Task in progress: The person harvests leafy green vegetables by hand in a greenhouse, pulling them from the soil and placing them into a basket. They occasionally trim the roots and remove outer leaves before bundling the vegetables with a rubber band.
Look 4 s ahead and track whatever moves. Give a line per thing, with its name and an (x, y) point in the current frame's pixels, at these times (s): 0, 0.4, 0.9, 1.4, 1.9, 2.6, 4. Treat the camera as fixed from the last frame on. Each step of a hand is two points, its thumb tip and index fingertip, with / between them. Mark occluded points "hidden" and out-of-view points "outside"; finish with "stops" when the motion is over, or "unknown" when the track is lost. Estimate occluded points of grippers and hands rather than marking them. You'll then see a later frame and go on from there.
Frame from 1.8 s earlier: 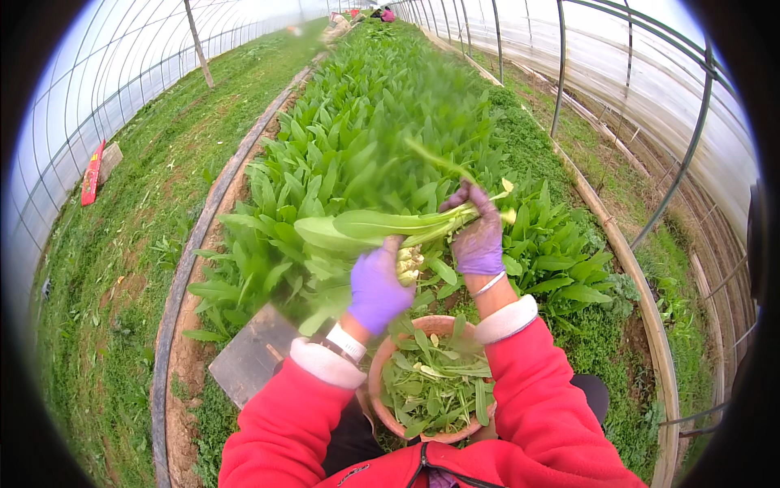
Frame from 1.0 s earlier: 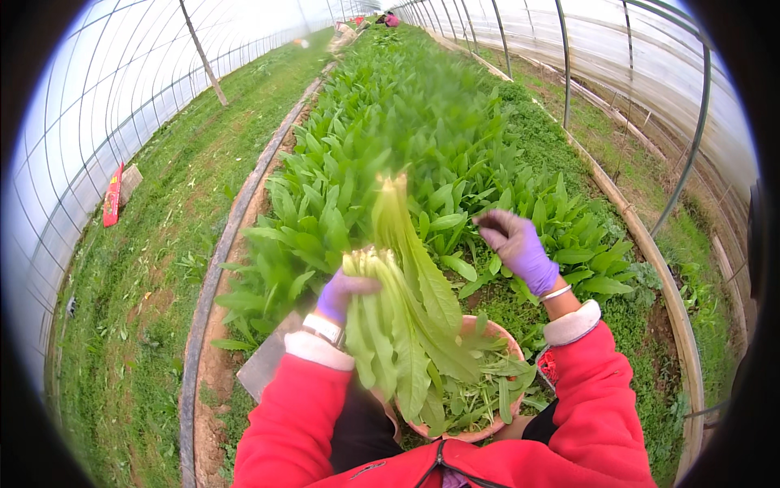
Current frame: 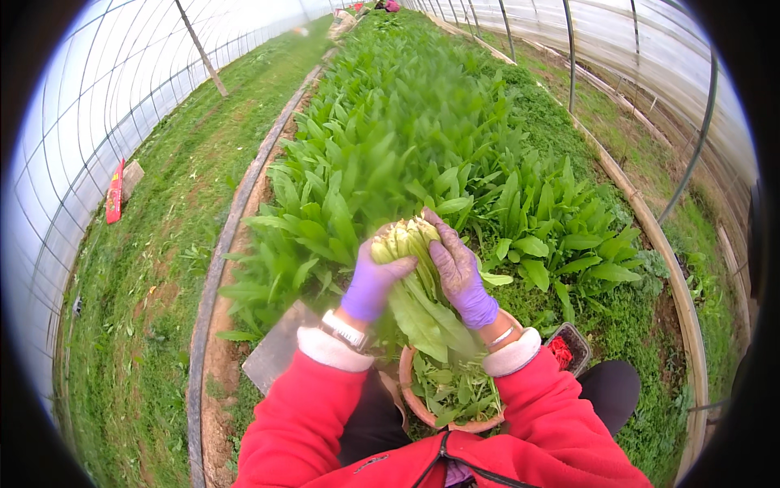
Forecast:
bunch of leafy lettuce: (417, 278) (407, 296) (404, 301) (302, 281) (299, 279) (279, 292) (275, 308)
single lettuce plant: hidden hidden hidden (364, 266) (364, 266) (395, 250) hidden
left hand: (416, 260)/(411, 227) (408, 277)/(402, 235) (393, 275)/(388, 236) (280, 276)/(252, 249) (284, 294)/(254, 272) (263, 300)/(233, 283) (279, 315)/(231, 288)
right hand: (432, 242)/(429, 213) (423, 249)/(410, 225) (415, 244)/(409, 211) (430, 282)/(429, 282) (351, 309)/(351, 308) (362, 283)/(363, 281) (395, 262)/(392, 259)

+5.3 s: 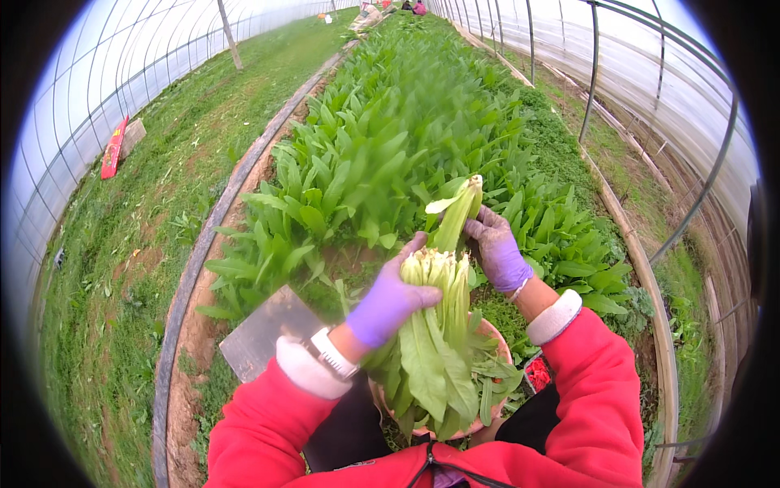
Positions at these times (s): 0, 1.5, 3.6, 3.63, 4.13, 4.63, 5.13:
bunch of leafy lettuce: (435, 323) (367, 263) (195, 302) (206, 308) (295, 341) (290, 345) (278, 331)
single lettuce plant: (455, 226) (415, 213) hidden hidden hidden hidden hidden
left hand: (437, 293)/(429, 241) (421, 277)/(424, 216) (244, 295)/(247, 269) (243, 305)/(249, 281) (307, 325)/(311, 321) (315, 324)/(311, 280) (285, 320)/(276, 286)
right hand: (461, 219)/(451, 206) (499, 280)/(490, 281) (252, 296)/(242, 285) (251, 307)/(242, 299) (327, 340)/(324, 336) (316, 312)/(307, 298) (302, 305)/(298, 298)

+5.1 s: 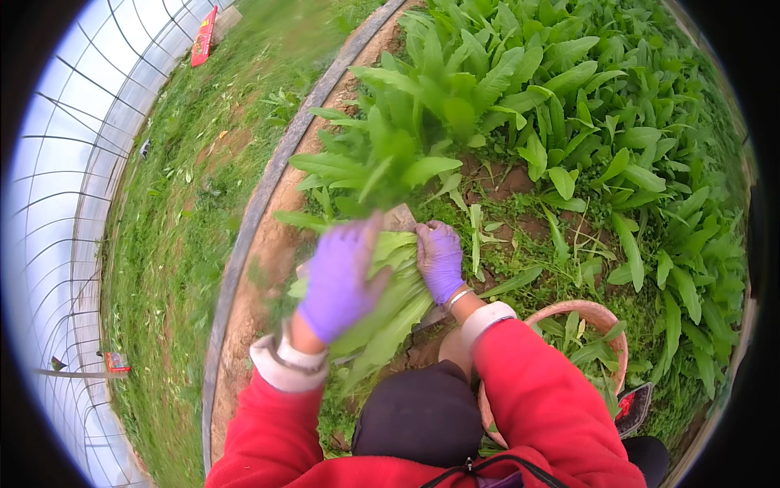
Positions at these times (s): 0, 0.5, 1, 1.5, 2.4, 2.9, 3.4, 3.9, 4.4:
bunch of leafy lettuce: (378, 287) (377, 285) (393, 284) (397, 280) (400, 272) (375, 246) stops
single lettuce plant: hidden hidden hidden hidden hidden (603, 265) (628, 242) (660, 316) (655, 418)
left hand: (393, 276)/(390, 222) (402, 251)/(399, 223) (403, 241)/(397, 222) (390, 246)/(388, 221) (399, 249)/(401, 217) (498, 285)/(516, 250) (634, 268)/(628, 218) (647, 339)/(667, 305) (688, 420)/(723, 368)
right hand: (422, 237)/(417, 226) (426, 219)/(422, 205) (572, 281)/(566, 278) (592, 267)/(589, 263) (600, 215)/(603, 211) (598, 220)/(597, 220) (641, 245)/(634, 201) (695, 341)/(700, 302) (705, 402)/(712, 378)

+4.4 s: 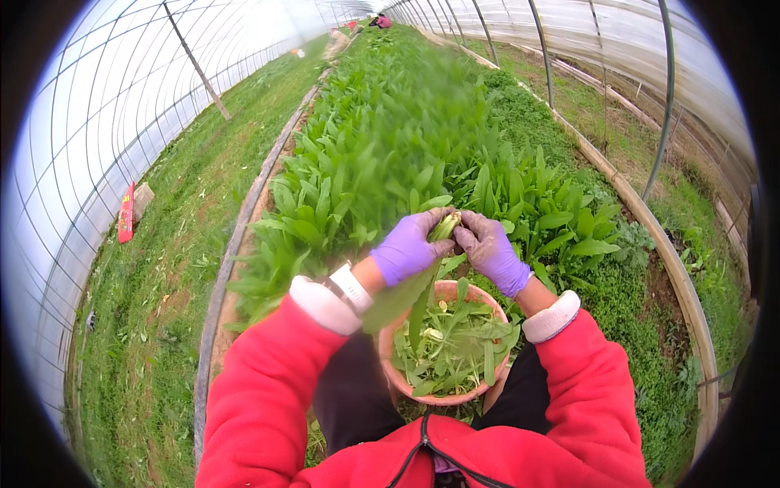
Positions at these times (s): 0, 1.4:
single lettuce plant: (424, 262) (381, 261)
left hand: (453, 244)/(454, 210) (431, 271)/(429, 267)
right hand: (456, 229)/(447, 220) (424, 237)/(421, 215)

